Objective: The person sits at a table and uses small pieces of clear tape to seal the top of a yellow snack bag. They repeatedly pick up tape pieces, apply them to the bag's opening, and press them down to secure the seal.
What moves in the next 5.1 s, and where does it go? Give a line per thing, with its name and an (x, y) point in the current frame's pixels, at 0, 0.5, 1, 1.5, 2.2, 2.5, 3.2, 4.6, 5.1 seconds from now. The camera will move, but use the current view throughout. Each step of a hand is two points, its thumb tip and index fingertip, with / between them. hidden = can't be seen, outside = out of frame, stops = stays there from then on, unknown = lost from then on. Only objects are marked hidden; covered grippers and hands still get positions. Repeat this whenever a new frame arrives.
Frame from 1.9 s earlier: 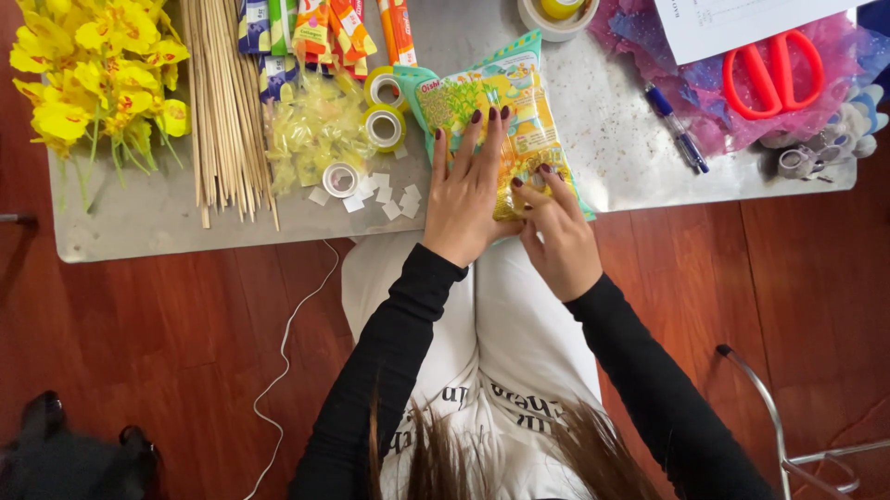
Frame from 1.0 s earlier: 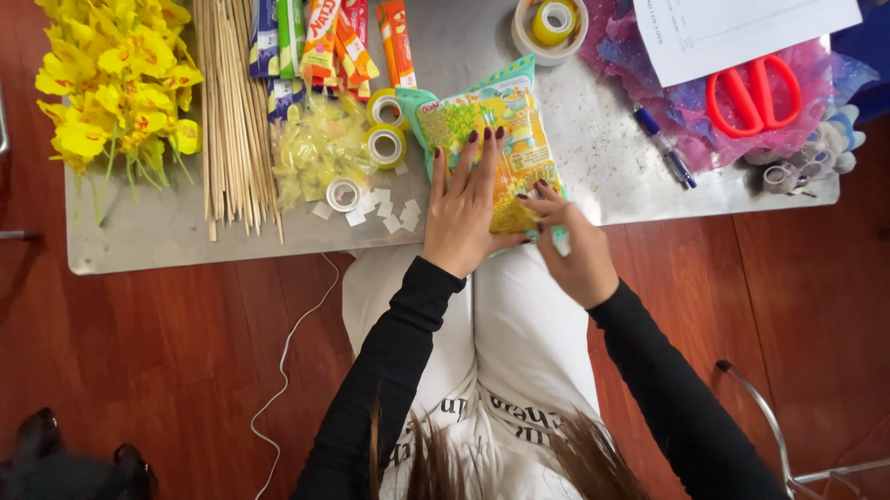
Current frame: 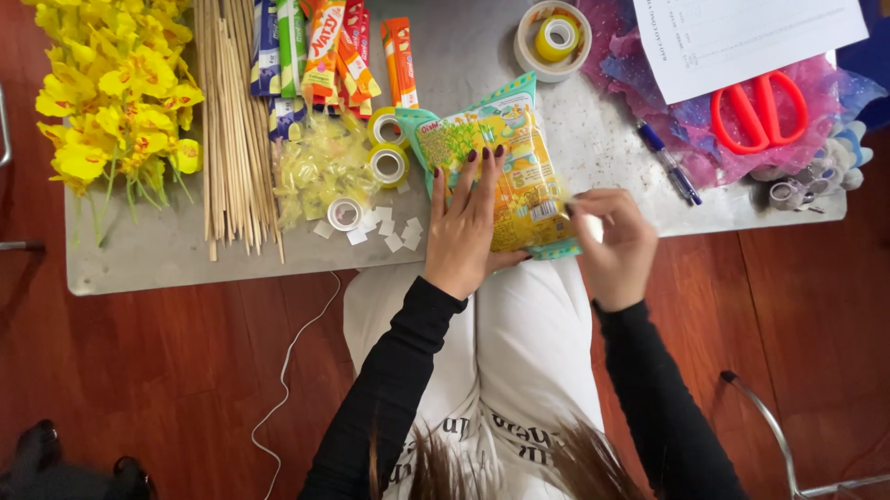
yellow and teal snack bag: (489, 175) (487, 175) (485, 175) (487, 174) (486, 174) (488, 173) (478, 170) stops
small whitish piece of tape: hidden hidden hidden hidden hidden (553, 205) (530, 241) (481, 172) (503, 167)
left hand: (524, 253)/(493, 154) (519, 256)/(495, 156) (521, 251)/(492, 154) (529, 247)/(495, 158) (522, 254)/(494, 156) (523, 258)/(491, 155) (517, 266)/(528, 260) (499, 225)/(493, 173) (526, 229)/(525, 171)
right hand: (570, 210)/(574, 205) (525, 229)/(527, 222) (539, 217)/(539, 215) (521, 225)/(522, 224) (527, 222)/(528, 221) (566, 208)/(565, 207) (539, 245)/(542, 236) (538, 204)/(543, 203) (519, 211)/(527, 207)

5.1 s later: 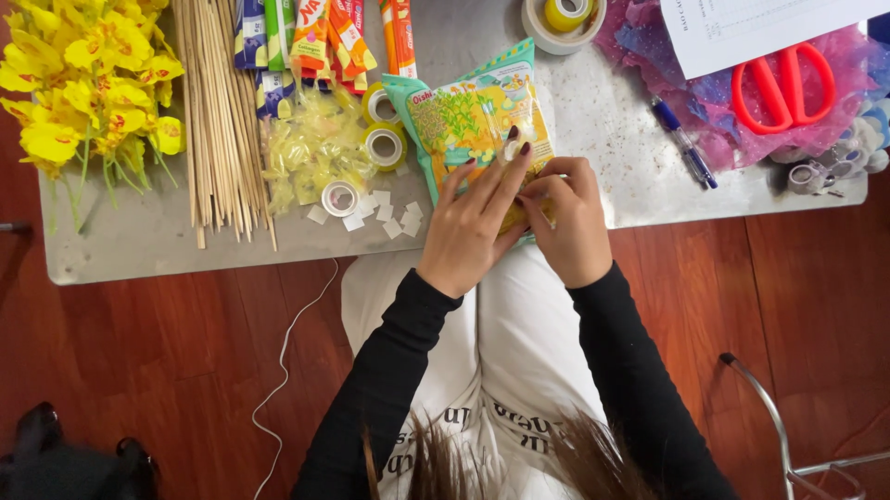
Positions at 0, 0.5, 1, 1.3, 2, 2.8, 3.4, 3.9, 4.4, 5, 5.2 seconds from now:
small whitish piece of tape: (510, 149) (505, 146) (504, 146) (500, 147) (511, 172) (511, 193) (496, 168) (484, 150) (477, 150) stops
left hand: (533, 216)/(534, 153) (525, 220)/(526, 148) (526, 220)/(525, 147) (525, 223)/(522, 147) (508, 205)/(526, 187) (497, 212)/(483, 192) (483, 195)/(505, 159) (467, 184)/(502, 156) (466, 185)/(496, 160) (473, 188)/(491, 157) (496, 204)/(491, 154)
right hand: (526, 196)/(535, 192) (528, 194)/(534, 196) (532, 194)/(537, 197) (542, 195)/(546, 190) (578, 196)/(571, 197) (575, 205)/(561, 202) (525, 214)/(521, 190) (526, 212)/(519, 186) (525, 215)/(523, 191) (527, 216)/(518, 187) (528, 217)/(521, 202)

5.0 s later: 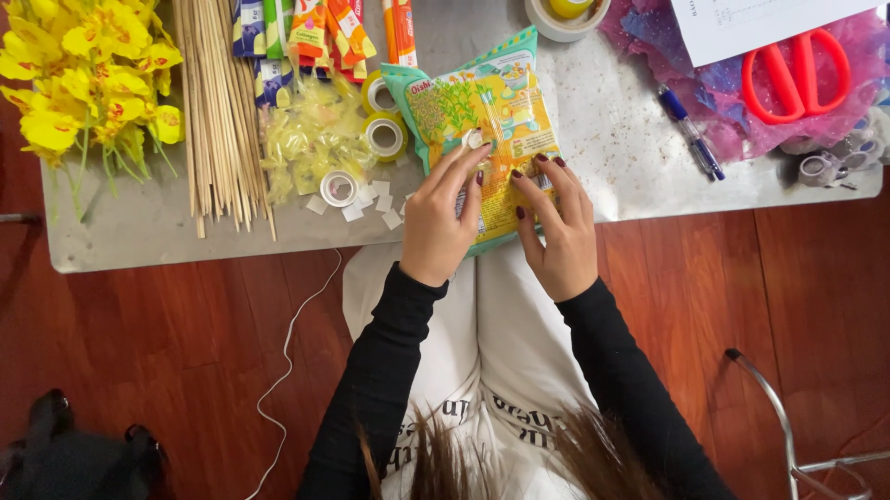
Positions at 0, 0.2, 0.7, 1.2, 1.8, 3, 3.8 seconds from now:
yellow and teal snack bag: (483, 139) (484, 139) (484, 138) (475, 123) (472, 125) (479, 138) outside
small whitish piece of tape: (473, 139) (474, 137) (465, 133) (458, 138) (450, 128) (452, 129) hidden
left hand: (471, 178)/(490, 146) (494, 194)/(490, 143) (469, 195)/(482, 137) (467, 186)/(475, 137) (469, 186)/(466, 131) (464, 191)/(470, 134) outside
right hand: (527, 206)/(517, 177) (528, 208)/(520, 192) (517, 234)/(501, 203) (504, 187)/(495, 137) (497, 163)/(505, 108) (538, 190)/(550, 119) outside

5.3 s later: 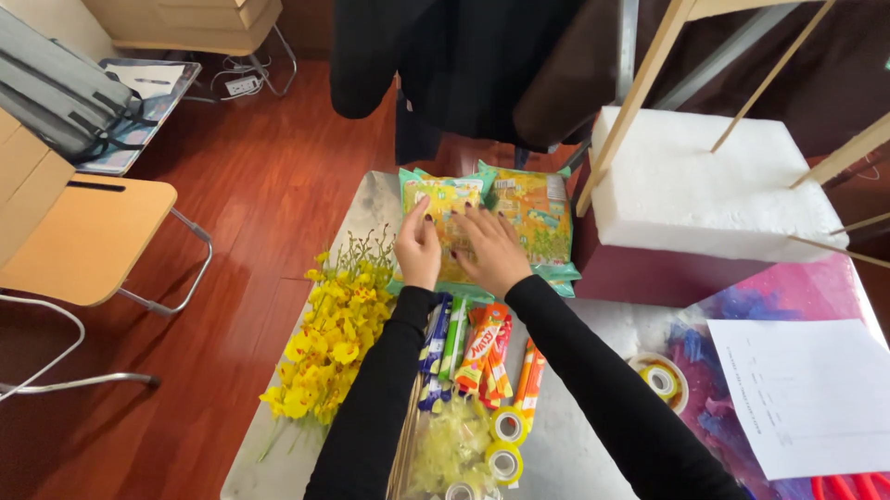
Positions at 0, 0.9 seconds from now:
left hand: (429, 219)/(427, 196) (437, 240)/(447, 235)

